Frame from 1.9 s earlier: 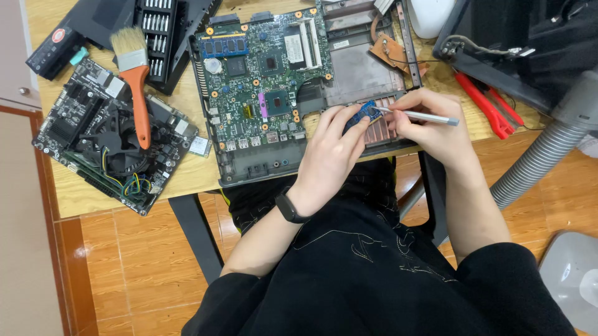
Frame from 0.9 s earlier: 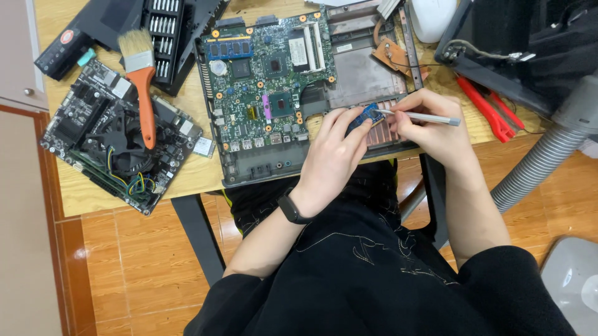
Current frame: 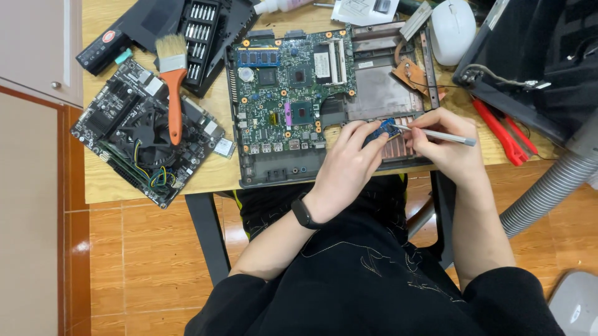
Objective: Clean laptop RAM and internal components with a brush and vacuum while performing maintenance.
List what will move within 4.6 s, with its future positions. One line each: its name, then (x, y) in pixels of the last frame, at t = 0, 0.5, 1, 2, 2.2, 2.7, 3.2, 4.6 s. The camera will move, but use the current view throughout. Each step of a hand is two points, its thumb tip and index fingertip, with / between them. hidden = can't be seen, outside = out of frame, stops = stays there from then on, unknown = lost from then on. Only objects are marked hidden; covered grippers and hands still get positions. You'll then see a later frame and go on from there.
silver precision screwdriver: (435, 133) (436, 134) (439, 133) (438, 135) (441, 133) (420, 135) (416, 90) (387, 68)
left hand: (379, 154)/(384, 134) (380, 153)/(385, 133) (381, 155)/(385, 133) (380, 154)/(385, 133) (382, 153)/(386, 133) (360, 139)/(360, 115) (357, 141)/(358, 118) (199, 105)/(181, 91)
right hand: (412, 131)/(414, 127) (414, 132)/(415, 128) (415, 131)/(416, 127) (413, 132)/(416, 127) (419, 129)/(420, 124) (396, 126)/(389, 115) (398, 90)/(402, 80) (390, 111)/(395, 97)

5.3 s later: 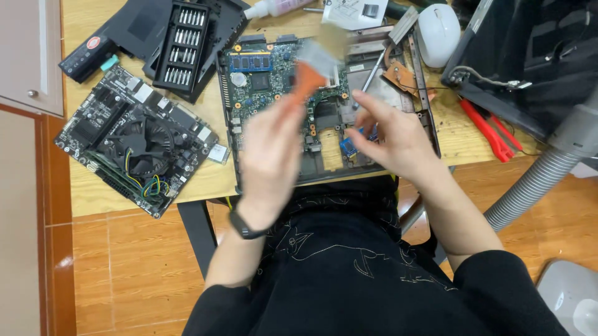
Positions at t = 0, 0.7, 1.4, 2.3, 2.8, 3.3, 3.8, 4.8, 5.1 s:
blue laptop RAM stick: (358, 141) (365, 137) (362, 129) (367, 135) (364, 137) (363, 138) (364, 137) (334, 131) (333, 132)
orange-handled paintbrush: (306, 82) (466, 92) (445, 103) (449, 108) (436, 106) (436, 115) (440, 112) (427, 103) (414, 108)
left hand: (292, 130)/(296, 106) (365, 152)/(355, 118) (360, 143)/(357, 117) (361, 151)/(362, 106) (358, 152)/(366, 111) (360, 153)/(363, 106) (361, 152)/(363, 105) (335, 144)/(320, 100) (337, 146)/(322, 101)
right hand: (350, 133)/(354, 91) (437, 87)/(444, 76) (422, 97)/(425, 79) (434, 96)/(419, 102) (419, 98)/(407, 103) (417, 106)/(406, 109) (422, 104)/(411, 107) (423, 87)/(413, 90) (410, 93)/(398, 100)

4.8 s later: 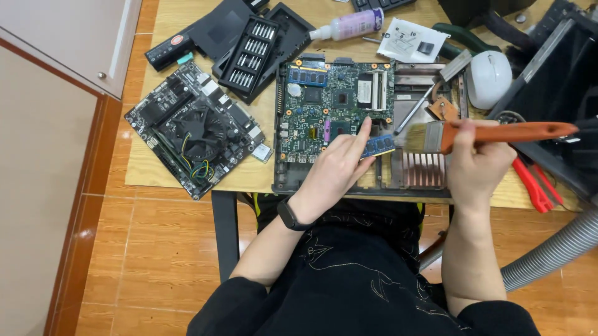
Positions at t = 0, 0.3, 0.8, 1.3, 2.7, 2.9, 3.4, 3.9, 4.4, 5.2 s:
blue laptop RAM stick: (375, 147) (374, 147) (383, 133) (383, 138) (358, 141) (357, 131) (369, 141) (361, 134) (368, 149) (366, 151)
orange-handled paintbrush: (472, 135) (460, 137) (441, 126) (421, 133) (429, 164) (469, 143) (461, 141) (485, 146) (465, 157) (422, 173)
left hand: (373, 159)/(369, 116) (375, 161)/(371, 116) (379, 151)/(369, 104) (363, 137)/(367, 120) (346, 138)/(354, 125) (337, 133)/(343, 118) (336, 133)/(349, 133) (351, 141)/(346, 115) (354, 149)/(350, 119) (353, 148)/(350, 113)
right hand: (467, 121)/(456, 123) (455, 125)/(441, 130) (429, 124)/(436, 103) (404, 130)/(411, 113) (422, 158)/(421, 149) (467, 133)/(460, 129) (462, 137)/(458, 124) (495, 147)/(491, 133) (462, 148)/(459, 141) (405, 165)/(404, 154)

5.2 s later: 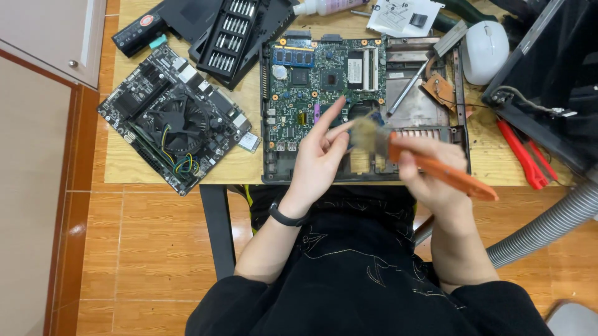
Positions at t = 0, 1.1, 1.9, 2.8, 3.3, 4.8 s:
orange-handled paintbrush: (418, 158) (435, 151) (461, 140) (434, 156) (450, 131) (449, 131)
left hand: (345, 134)/(340, 97) (346, 138)/(344, 102) (348, 139)/(346, 101) (350, 136)/(347, 100) (345, 133)/(348, 103) (339, 126)/(357, 110)
right hand: (400, 150)/(398, 138) (422, 147)/(420, 137) (453, 129)/(448, 125) (428, 152)/(424, 142) (443, 134)/(443, 115) (431, 141)/(437, 109)

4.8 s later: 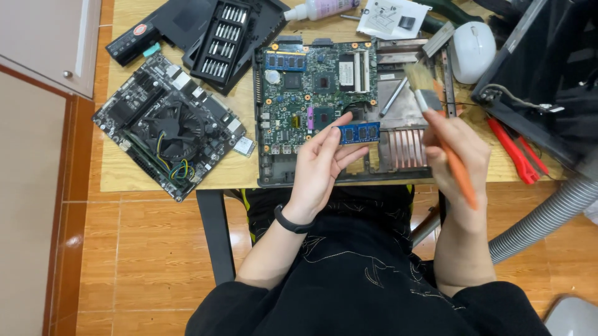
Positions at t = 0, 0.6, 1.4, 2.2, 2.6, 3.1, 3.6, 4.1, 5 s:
blue laptop RAM stick: (357, 133) (355, 133) (352, 133) (353, 132) (354, 131) (355, 132) (349, 133) (355, 129) (356, 155)
orange-handled paintbrush: (442, 133) (424, 154) (429, 152) (441, 153) (463, 155) (456, 165) (419, 151) (436, 155) (433, 165)
left hand: (334, 130)/(351, 114) (336, 132)/(351, 116) (335, 132)/(351, 116) (331, 130)/(350, 115) (327, 128)/(349, 114) (328, 128)/(350, 115) (336, 133)/(355, 118) (334, 130)/(352, 115) (353, 140)/(365, 125)
right hand: (425, 143)/(429, 112) (423, 138)/(410, 128) (432, 146)/(418, 140) (452, 141)/(522, 147) (487, 147)/(466, 138) (471, 156)/(458, 146) (430, 141)/(419, 135) (448, 144)/(427, 143) (449, 154)/(425, 152)

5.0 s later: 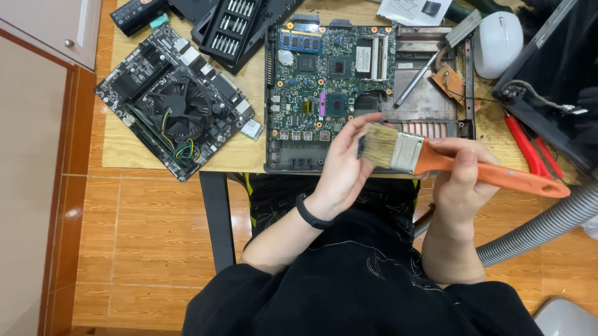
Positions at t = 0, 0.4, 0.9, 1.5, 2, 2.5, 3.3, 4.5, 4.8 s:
blue laptop RAM stick: (368, 147) (362, 142) (378, 133) (373, 135) (370, 136) (369, 141) (369, 140) (355, 131) (360, 128)
orange-handled paintbrush: (448, 162) (451, 155) (470, 161) (465, 166) (461, 157) (443, 161) (444, 158) (498, 136) (500, 75)
left hand: (366, 130)/(380, 116) (353, 124)/(380, 130) (354, 122)/(388, 114) (352, 125)/(384, 106) (354, 122)/(385, 108) (351, 120)/(388, 112) (360, 125)/(385, 112) (358, 129)/(368, 103) (360, 127)/(368, 118)
right hand: (468, 152)/(441, 148) (470, 144)/(445, 139) (484, 148)/(464, 145) (471, 148)/(451, 144) (465, 138)/(447, 139) (437, 149)/(425, 139) (444, 142)/(430, 133) (494, 123)/(483, 124) (488, 84)/(489, 69)

